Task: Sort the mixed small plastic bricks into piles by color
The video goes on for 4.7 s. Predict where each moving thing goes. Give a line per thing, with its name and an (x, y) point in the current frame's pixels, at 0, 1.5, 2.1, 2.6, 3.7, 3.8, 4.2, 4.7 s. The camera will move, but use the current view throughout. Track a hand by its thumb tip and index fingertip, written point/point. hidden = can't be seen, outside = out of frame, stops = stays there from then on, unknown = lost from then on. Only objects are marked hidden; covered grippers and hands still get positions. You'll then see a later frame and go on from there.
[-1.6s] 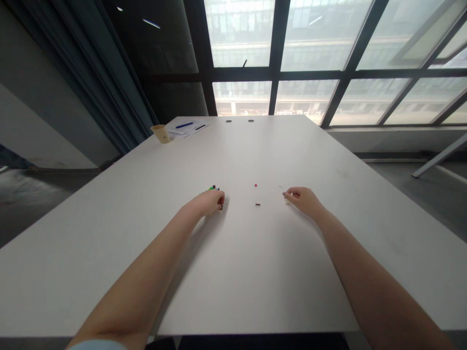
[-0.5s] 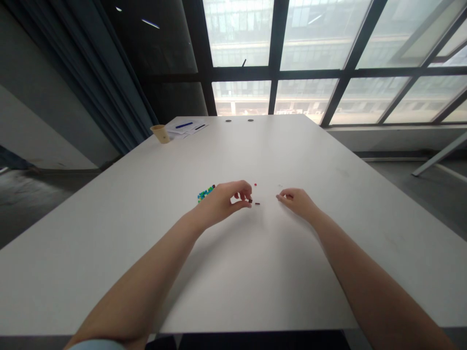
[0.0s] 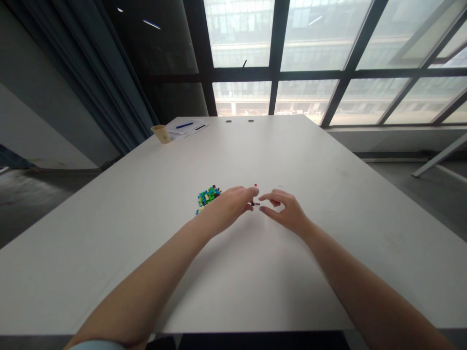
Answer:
pale pink brick: hidden (247, 200) (256, 205) (279, 183) (280, 188) stops
left hand: (252, 206)/(255, 203) (248, 201)/(246, 202) (257, 206)/(256, 208) (256, 208)/(257, 206) (234, 197)/(237, 198) (235, 196)/(237, 198) (239, 198)/(240, 200) (234, 194)/(235, 197)
right hand: (262, 207)/(259, 202) (265, 205)/(264, 207) (262, 212)/(257, 207) (281, 186)/(277, 186) (291, 189)/(286, 186) (292, 189)/(287, 185) (289, 189)/(286, 189) (293, 191)/(287, 191)

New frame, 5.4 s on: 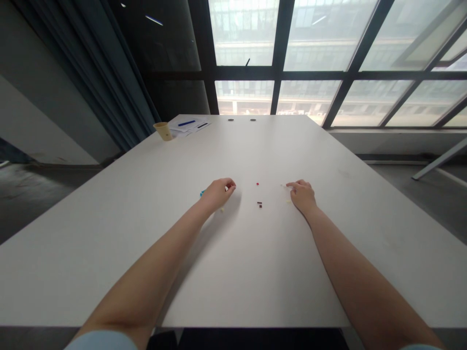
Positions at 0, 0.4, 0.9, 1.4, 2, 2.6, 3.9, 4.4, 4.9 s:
narrow dark brown brick: hidden hidden hidden hidden (242, 190) (257, 198) (262, 205) stops
left hand: (236, 187)/(235, 189) (236, 187)/(236, 190) (236, 188)/(236, 191) (221, 198)/(225, 197) (240, 192)/(244, 193) (259, 203)/(256, 204) (221, 203)/(223, 203) (258, 197)/(259, 197) (260, 200)/(261, 203)
right hand: (294, 191)/(286, 186) (291, 190)/(283, 186) (293, 190)/(287, 187) (292, 190)/(286, 188) (286, 189)/(280, 188) (263, 202)/(259, 201) (272, 200)/(271, 204) (271, 195)/(271, 199) (262, 204)/(257, 200)

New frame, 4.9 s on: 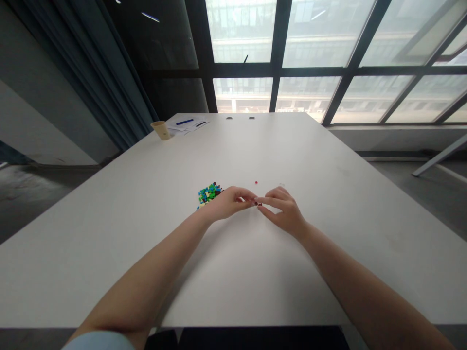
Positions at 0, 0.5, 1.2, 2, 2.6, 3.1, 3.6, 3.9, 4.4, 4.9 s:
cream brick: hidden hidden hidden (257, 197) (262, 197) (292, 200) (291, 202) (291, 202) (291, 202) hidden
left hand: (258, 203)/(260, 205) (231, 195)/(236, 190) (217, 214)/(220, 211) (256, 199)/(256, 199) (256, 197)/(256, 186) (247, 192)/(247, 187) (215, 187)/(219, 188) (222, 198)/(224, 199) (248, 191)/(249, 187) (256, 198)/(256, 190)
right hand: (261, 207)/(255, 202) (256, 209)/(254, 207) (268, 201)/(262, 199) (266, 200)/(259, 199) (265, 196)/(262, 193) (294, 200)/(293, 199) (295, 194)/(295, 195) (294, 192)/(294, 193) (289, 188)/(288, 189) (267, 198)/(264, 195)

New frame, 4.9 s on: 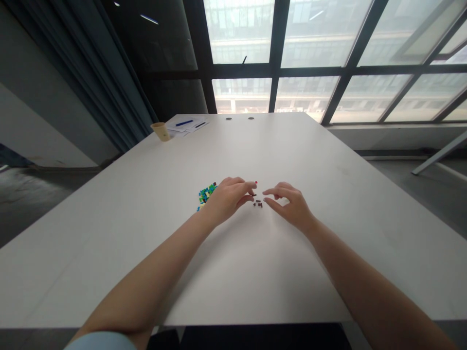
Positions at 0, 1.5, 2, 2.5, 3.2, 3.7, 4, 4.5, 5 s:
reddish brown brick: (255, 194) (261, 208) stops
pale pink brick: hidden hidden hidden hidden (253, 201) (255, 203) (290, 183) (284, 186) hidden
left hand: (255, 198)/(256, 191) (216, 198)/(222, 197) (225, 194)/(228, 195) (222, 196)/(224, 199) (255, 204)/(256, 195) (255, 205)/(257, 195) (251, 202)/(254, 193) (241, 191)/(244, 186) (221, 190)/(225, 189)
right hand: (267, 199)/(264, 195) (268, 202)/(270, 209) (269, 199)/(270, 207) (269, 201)/(272, 210) (265, 199)/(267, 206) (257, 205)/(254, 204) (291, 184)/(289, 182) (290, 188)/(287, 188) (287, 194)/(282, 193)

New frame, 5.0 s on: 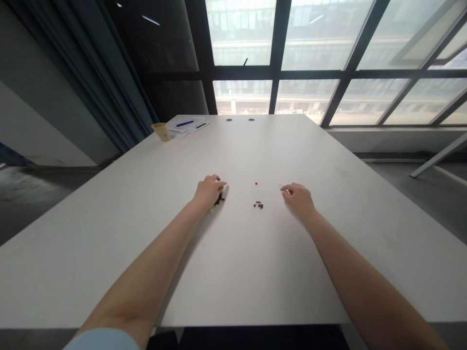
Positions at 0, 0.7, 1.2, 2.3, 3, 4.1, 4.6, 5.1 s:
pale pink brick: hidden hidden (227, 186) (262, 192) (282, 187) stops
light blue brick: hidden hidden hidden hidden hidden (250, 193) (265, 191) (307, 184)
left hand: (222, 187)/(226, 187) (220, 189)/(223, 189) (226, 187)/(229, 189) (254, 201)/(257, 185) (228, 180)/(231, 174) (251, 194)/(248, 192) (260, 200)/(256, 193) (261, 202)/(255, 200)
right hand: (286, 192)/(281, 191) (283, 192)/(278, 192) (282, 192)/(277, 192) (266, 194)/(262, 194) (292, 186)/(287, 182) (268, 197)/(264, 192) (270, 192)/(267, 190) (309, 184)/(308, 184)

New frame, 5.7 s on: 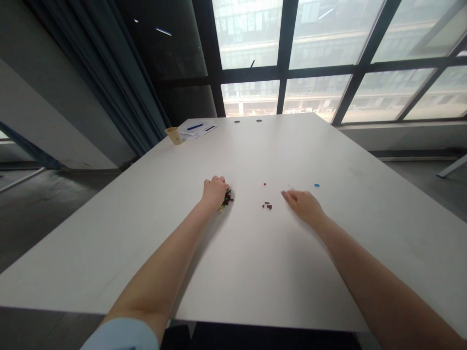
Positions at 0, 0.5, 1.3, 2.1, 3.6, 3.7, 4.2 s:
tiny pale brick: hidden hidden (269, 204) (296, 188) hidden hidden hidden
left hand: (225, 190)/(228, 195) (232, 191)/(234, 194) (272, 207)/(270, 199) (269, 208)/(271, 203) (255, 189)/(256, 190) (266, 192)/(268, 192) (276, 202)/(271, 180)
right hand: (283, 192)/(290, 206) (275, 198)/(282, 211) (273, 208)/(268, 207) (299, 188)/(296, 189) (276, 206)/(273, 209) stops

